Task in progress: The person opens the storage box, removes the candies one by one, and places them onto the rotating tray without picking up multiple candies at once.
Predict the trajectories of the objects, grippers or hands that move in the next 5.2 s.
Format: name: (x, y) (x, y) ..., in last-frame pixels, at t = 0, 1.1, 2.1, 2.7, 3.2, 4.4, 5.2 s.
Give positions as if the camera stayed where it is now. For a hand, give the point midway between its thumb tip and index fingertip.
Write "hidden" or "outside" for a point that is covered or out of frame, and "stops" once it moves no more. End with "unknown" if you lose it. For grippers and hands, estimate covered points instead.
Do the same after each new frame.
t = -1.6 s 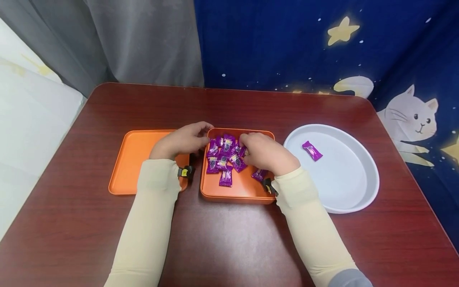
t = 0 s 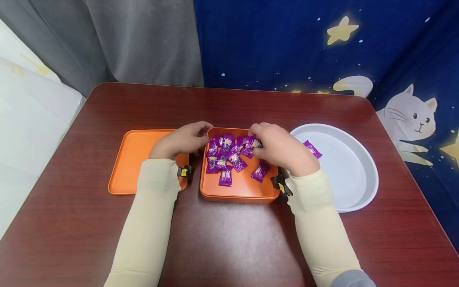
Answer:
purple wrapped candy: (256, 143) (291, 132) (298, 143) (299, 156) stops
right hand: (248, 144) (287, 134) (295, 147) (295, 148) (293, 145) (247, 144) (227, 155)

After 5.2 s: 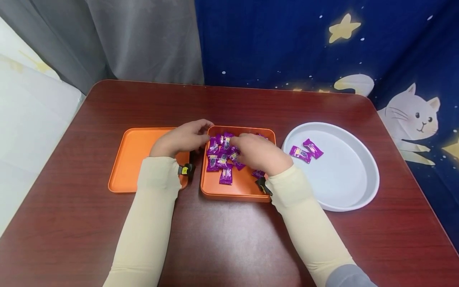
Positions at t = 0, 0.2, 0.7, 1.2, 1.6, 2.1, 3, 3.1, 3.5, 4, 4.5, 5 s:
purple wrapped candy: (237, 162) (237, 162) (234, 159) (236, 164) (235, 164) (235, 163) (236, 157) (237, 155) (245, 152) (253, 152) (271, 154) (291, 151)
right hand: (227, 154) (225, 157) (227, 162) (230, 167) (231, 167) (231, 167) (229, 158) (230, 156) (239, 152) (247, 150) (266, 156) (286, 152)

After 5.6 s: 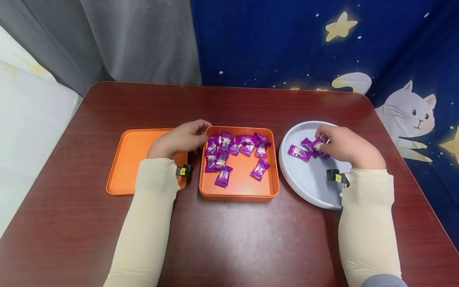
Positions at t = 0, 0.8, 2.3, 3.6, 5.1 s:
purple wrapped candy: (318, 144) (327, 151) stops
right hand: (315, 145) (321, 148) (325, 145) (273, 137) (244, 155)

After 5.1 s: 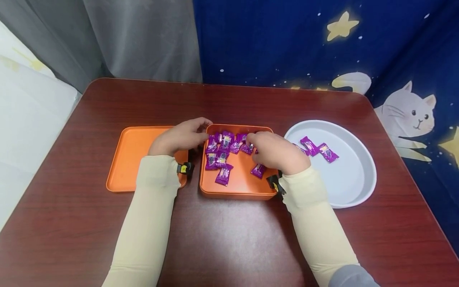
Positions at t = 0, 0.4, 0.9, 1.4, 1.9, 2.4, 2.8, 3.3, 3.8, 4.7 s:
purple wrapped candy: (259, 170) (257, 171) (251, 170) (246, 168) (248, 167) (246, 163) (246, 162) (245, 161) (246, 158) (252, 150)
right hand: (245, 153) (242, 159) (238, 163) (235, 162) (242, 162) (241, 162) (239, 162) (239, 162) (240, 160) (246, 153)

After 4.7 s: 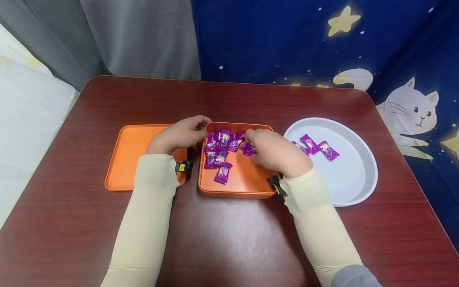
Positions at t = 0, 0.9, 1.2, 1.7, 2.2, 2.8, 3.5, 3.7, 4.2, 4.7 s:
purple wrapped candy: (250, 148) (272, 142) (282, 138) (300, 137) (308, 139) (307, 140) (315, 157) stops
right hand: (244, 151) (267, 145) (276, 142) (295, 140) (306, 143) (304, 144) (303, 143) (304, 142) (303, 141) (282, 135)

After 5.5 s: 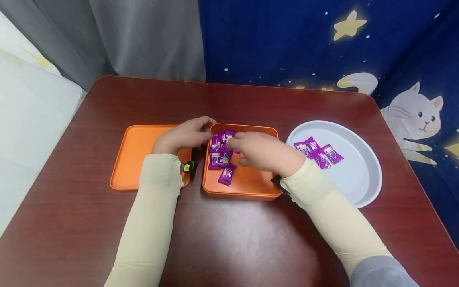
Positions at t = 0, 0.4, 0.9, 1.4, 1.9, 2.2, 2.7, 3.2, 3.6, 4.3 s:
purple wrapped candy: (227, 175) (227, 175) (227, 180) (226, 179) (229, 179) (228, 178) (229, 175) (230, 171) (235, 161) (255, 144)
right hand: (229, 158) (215, 174) (217, 176) (216, 178) (220, 178) (222, 176) (221, 175) (225, 172) (230, 163) (252, 145)

